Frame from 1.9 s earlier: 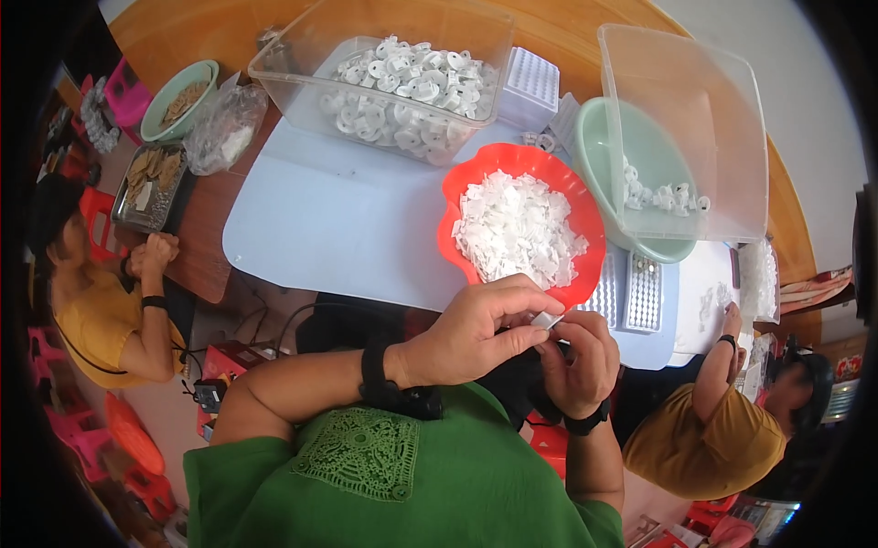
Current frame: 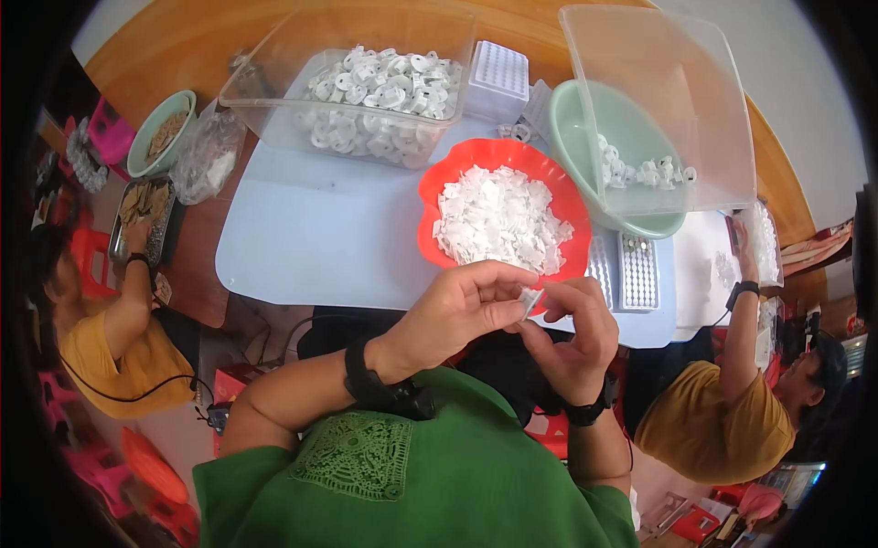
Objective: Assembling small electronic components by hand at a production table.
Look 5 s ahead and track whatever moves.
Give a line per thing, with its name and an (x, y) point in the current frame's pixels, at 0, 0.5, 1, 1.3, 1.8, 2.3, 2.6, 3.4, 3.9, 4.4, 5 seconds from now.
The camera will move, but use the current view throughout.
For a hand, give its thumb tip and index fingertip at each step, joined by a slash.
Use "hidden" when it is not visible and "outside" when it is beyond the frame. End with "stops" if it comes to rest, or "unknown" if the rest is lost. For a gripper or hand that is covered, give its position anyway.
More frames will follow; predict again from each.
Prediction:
round white plastic LED housing: (530, 300) (520, 308) (521, 308) (519, 311) (462, 235) (445, 245) (452, 259) (495, 270) (502, 275) (502, 276) (498, 270)
left hand: (519, 310)/(538, 278) (517, 320)/(530, 298) (524, 330)/(530, 307) (521, 329)/(529, 307) (449, 237)/(471, 218) (426, 247)/(454, 222) (433, 260)/(461, 239) (483, 266)/(509, 258) (491, 272)/(514, 264) (485, 277)/(509, 258) (477, 275)/(502, 254)
right hand: (527, 318)/(549, 288) (530, 321)/(536, 313) (535, 328)/(540, 315) (531, 330)/(537, 320) (569, 282)/(575, 273) (543, 255)/(538, 246) (546, 250)/(545, 250) (557, 288)/(552, 268) (543, 310)/(548, 282) (545, 305)/(547, 282) (555, 281)/(551, 271)

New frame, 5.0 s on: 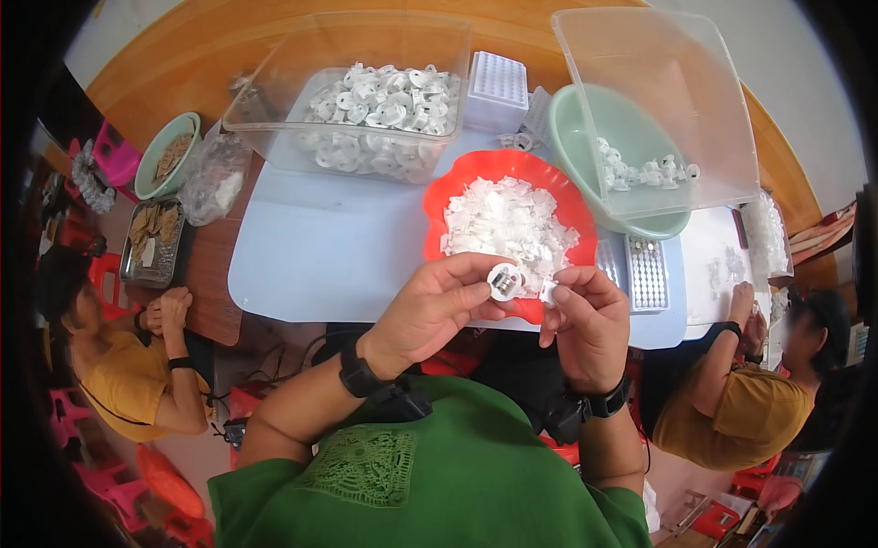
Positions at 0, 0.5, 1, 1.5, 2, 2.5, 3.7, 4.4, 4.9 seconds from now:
round white plastic LED housing: (505, 281) (509, 293) (511, 294) (511, 290) (506, 294) (508, 292) (507, 306) (511, 300) (519, 293)
small white plastic battery cover: (547, 292) (514, 295) (513, 296) (512, 293) hidden hidden hidden hidden hidden
left hand: (485, 286)/(509, 265) (496, 303)/(512, 278) (498, 304)/(516, 277) (503, 304)/(519, 274) (492, 299)/(512, 280) (498, 301)/(518, 279) (498, 311)/(514, 294) (506, 310)/(519, 286) (483, 283)/(508, 273)
right hand: (561, 289)/(558, 279) (525, 301)/(530, 289) (522, 302)/(527, 293) (518, 293)/(527, 286) (510, 304)/(527, 300) (514, 306)/(527, 303) (515, 317)/(525, 314) (525, 305)/(532, 309) (538, 296)/(538, 298)

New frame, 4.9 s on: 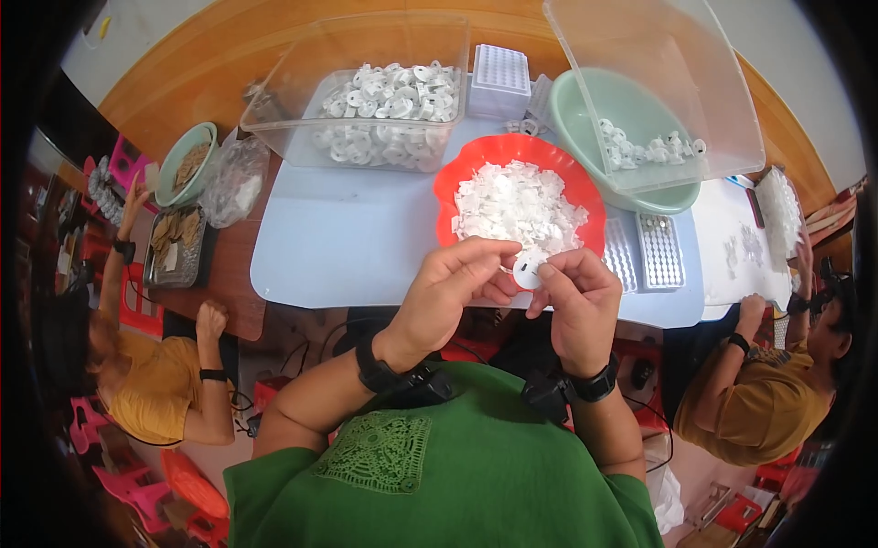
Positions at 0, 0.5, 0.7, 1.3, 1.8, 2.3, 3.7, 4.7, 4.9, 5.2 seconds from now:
round white plastic LED housing: (528, 269) (523, 272) (536, 265) (508, 250) (443, 173) (386, 110) stops
left hand: (490, 256)/(516, 248) (517, 281)/(527, 260) (525, 281)/(537, 252) (502, 265)/(515, 230) (389, 89)/(372, 60) (474, 245)/(481, 232) (447, 235)/(453, 229) (513, 292)/(516, 256) (507, 281)/(518, 257) (508, 259)/(531, 261)
right hand: (545, 268)/(545, 271) (537, 280)/(540, 271) (552, 274)/(550, 260) (531, 293)/(532, 271) (642, 301)/(641, 294) (574, 247)/(574, 243) (623, 103)/(622, 104) (539, 276)/(531, 276) (533, 280)/(535, 280) (557, 277)/(559, 274)

